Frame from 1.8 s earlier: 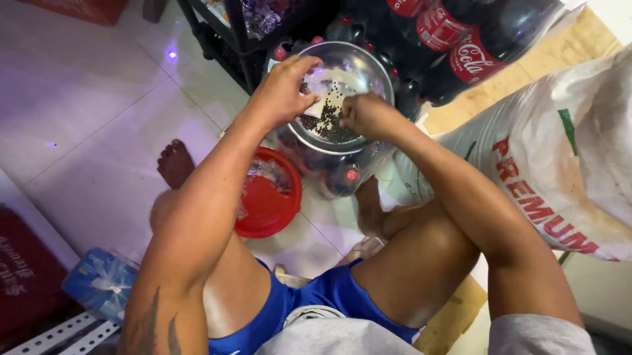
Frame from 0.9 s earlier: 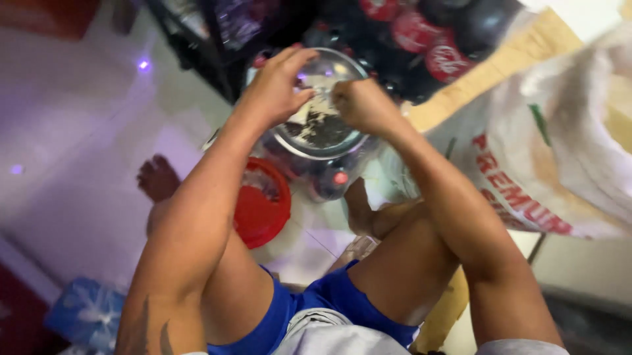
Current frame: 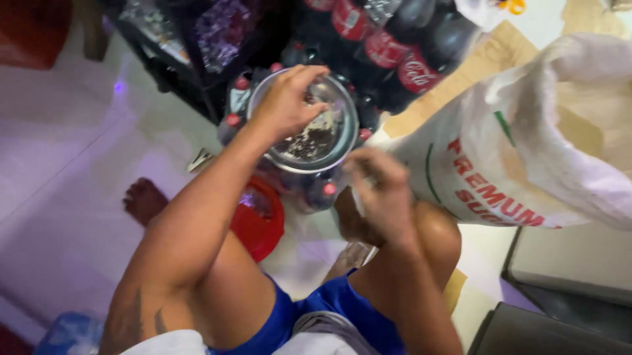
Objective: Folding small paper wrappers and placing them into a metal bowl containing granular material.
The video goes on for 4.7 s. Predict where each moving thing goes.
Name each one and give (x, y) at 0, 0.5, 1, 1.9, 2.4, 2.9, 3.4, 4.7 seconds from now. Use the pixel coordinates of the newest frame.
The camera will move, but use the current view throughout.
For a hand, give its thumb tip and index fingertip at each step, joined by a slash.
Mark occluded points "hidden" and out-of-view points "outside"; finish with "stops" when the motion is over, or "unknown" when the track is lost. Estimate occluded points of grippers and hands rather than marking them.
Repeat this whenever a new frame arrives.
small clear plastic sachet: (318, 94) (324, 94) (323, 91) (316, 89) (325, 97) (326, 94) (332, 77) (342, 90)
left hand: (323, 107)/(326, 72) (328, 110)/(330, 69) (329, 107)/(327, 66) (328, 91)/(330, 69) (318, 92)/(321, 82) (318, 87)/(322, 84) (321, 70)/(324, 69) (333, 79)/(335, 78)
right hand: (349, 170)/(346, 161) (343, 67)/(344, 64) (352, 61)/(352, 70) (350, 76)/(351, 72) (353, 76)/(352, 73) (364, 64)/(360, 57) (366, 87)/(355, 85) (353, 94)/(350, 90)

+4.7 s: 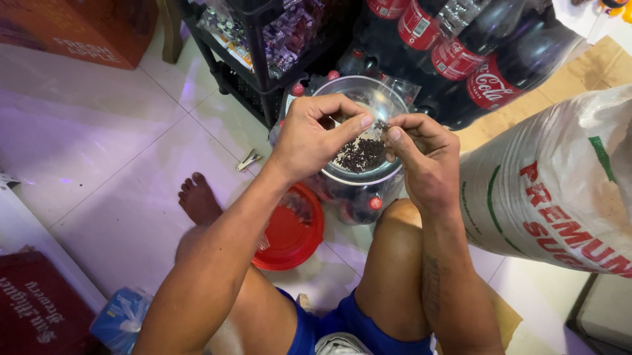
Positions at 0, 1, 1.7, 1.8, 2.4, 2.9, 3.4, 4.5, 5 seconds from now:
small clear plastic sachet: (379, 128) (382, 129) (383, 129) (383, 129) (383, 126) (380, 123) (342, 107) (361, 120) (365, 120)
left hand: (369, 119)/(372, 117) (375, 121)/(376, 120) (376, 122)/(377, 121) (375, 121)/(376, 121) (374, 120)/(376, 119) (371, 118)/(374, 115) (333, 104)/(339, 94) (351, 117)/(355, 109) (357, 119)/(359, 110)
right hand: (392, 130)/(388, 124) (391, 132)/(391, 125) (392, 133)/(391, 124) (392, 134)/(391, 125) (383, 141)/(389, 126) (391, 136)/(394, 125) (371, 162)/(373, 156) (393, 91)/(398, 73) (392, 93)/(391, 78)

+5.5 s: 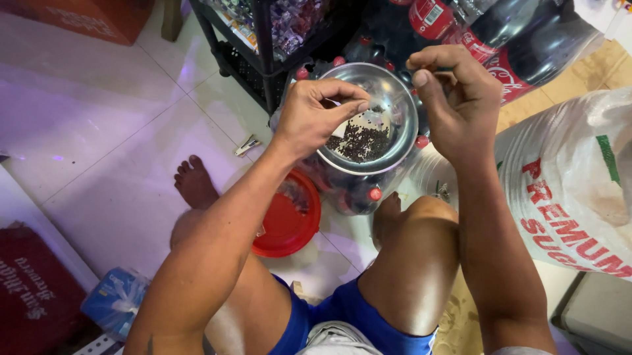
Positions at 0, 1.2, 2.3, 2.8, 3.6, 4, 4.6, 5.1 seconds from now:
small clear plastic sachet: (374, 107) (349, 140) (292, 152) (302, 147) (349, 133) (351, 135) (350, 133) (327, 131)
left hand: (366, 106)/(370, 98) (329, 144)/(332, 137) (285, 143)/(284, 142) (295, 141)/(294, 138) (337, 140)/(337, 133) (342, 138)/(340, 134) (343, 139)/(341, 135) (324, 129)/(326, 122)
right hand: (413, 74)/(416, 62) (372, 136)/(367, 124) (351, 159)/(352, 155) (349, 148)/(351, 148) (364, 125)/(356, 121) (363, 124)/(356, 120) (364, 124)/(354, 118) (366, 132)/(358, 129)

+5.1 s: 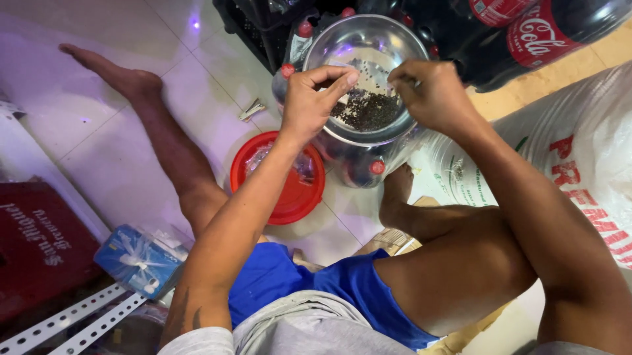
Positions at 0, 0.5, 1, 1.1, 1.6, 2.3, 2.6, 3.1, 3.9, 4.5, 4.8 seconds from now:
small clear plastic sachet: (357, 81) (280, 139) (301, 170) (302, 171) hidden hidden hidden hidden hidden hidden hidden
small clear plastic sachet: hidden hidden hidden hidden hidden hidden hidden (366, 57) (372, 46) (403, 11) (395, 14)
left hand: (354, 79)/(357, 70) (279, 136)/(279, 129) (300, 173)/(306, 169) (300, 171)/(304, 170) (280, 167)/(282, 165) (266, 161)/(263, 147) (262, 160)/(260, 148) (267, 156)/(266, 144) (284, 133)/(285, 121) (387, 15)/(388, 0) (385, 6)/(381, 14)
right hand: (401, 84)/(392, 80) (393, 92)/(392, 88) (401, 91)/(405, 83) (398, 93)/(402, 86) (406, 72)/(406, 80) (361, 86)/(357, 66) (362, 84)/(358, 70) (372, 53)/(378, 54) (376, 43)/(392, 57) outside/(412, 21) outside/(417, 5)

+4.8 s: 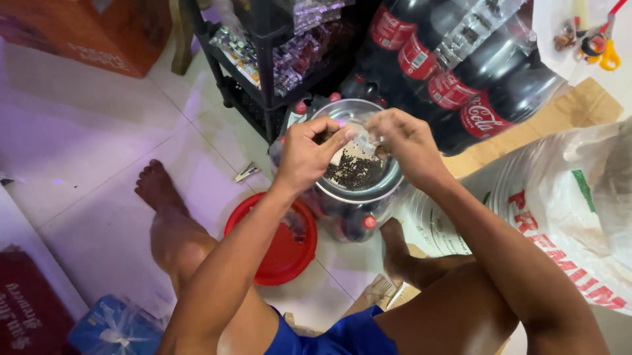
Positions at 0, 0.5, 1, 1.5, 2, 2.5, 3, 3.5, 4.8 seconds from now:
small clear plastic sachet: (361, 137) (352, 137) (348, 139) (357, 140) (357, 141) (350, 148) (352, 147) (339, 150) (324, 150)
left hand: (354, 133)/(351, 137) (350, 129)/(350, 140) (352, 129)/(350, 135) (355, 137)/(351, 145) (352, 134)/(344, 148) (382, 168)/(371, 124) (361, 153)/(339, 144) (346, 167)/(332, 153) (333, 162)/(331, 137)
right hand: (383, 119)/(377, 130) (361, 127)/(363, 148) (357, 127)/(355, 137) (368, 123)/(361, 113) (366, 134)/(364, 134) (361, 135)/(360, 136) (354, 149)/(352, 134) (349, 161)/(348, 157) (367, 175)/(369, 170)

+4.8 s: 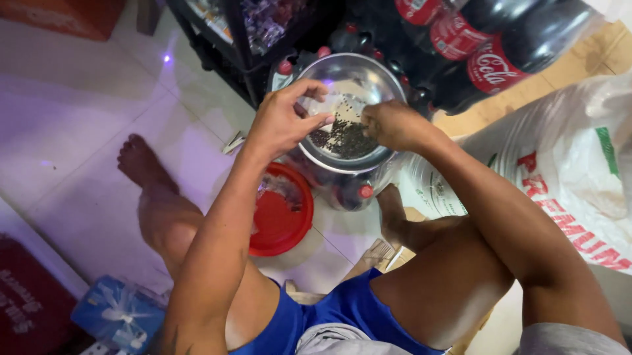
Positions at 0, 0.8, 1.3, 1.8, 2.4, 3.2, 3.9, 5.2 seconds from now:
small clear plastic sachet: (321, 106) (328, 108) (327, 110) (329, 113) (321, 109) (322, 109) (329, 114) (333, 115)
left hand: (331, 119)/(328, 91) (335, 125)/(335, 99) (334, 127)/(337, 98) (335, 130)/(339, 102) (331, 128)/(331, 95) (325, 134)/(332, 97) (331, 137)/(336, 100) (333, 135)/(340, 95)
right hand: (368, 133)/(369, 127) (360, 142)/(362, 137) (365, 116)/(360, 110) (356, 108)/(347, 98) (361, 137)/(357, 126) (356, 134)/(355, 133) (369, 110)/(361, 103) (361, 145)/(360, 133)

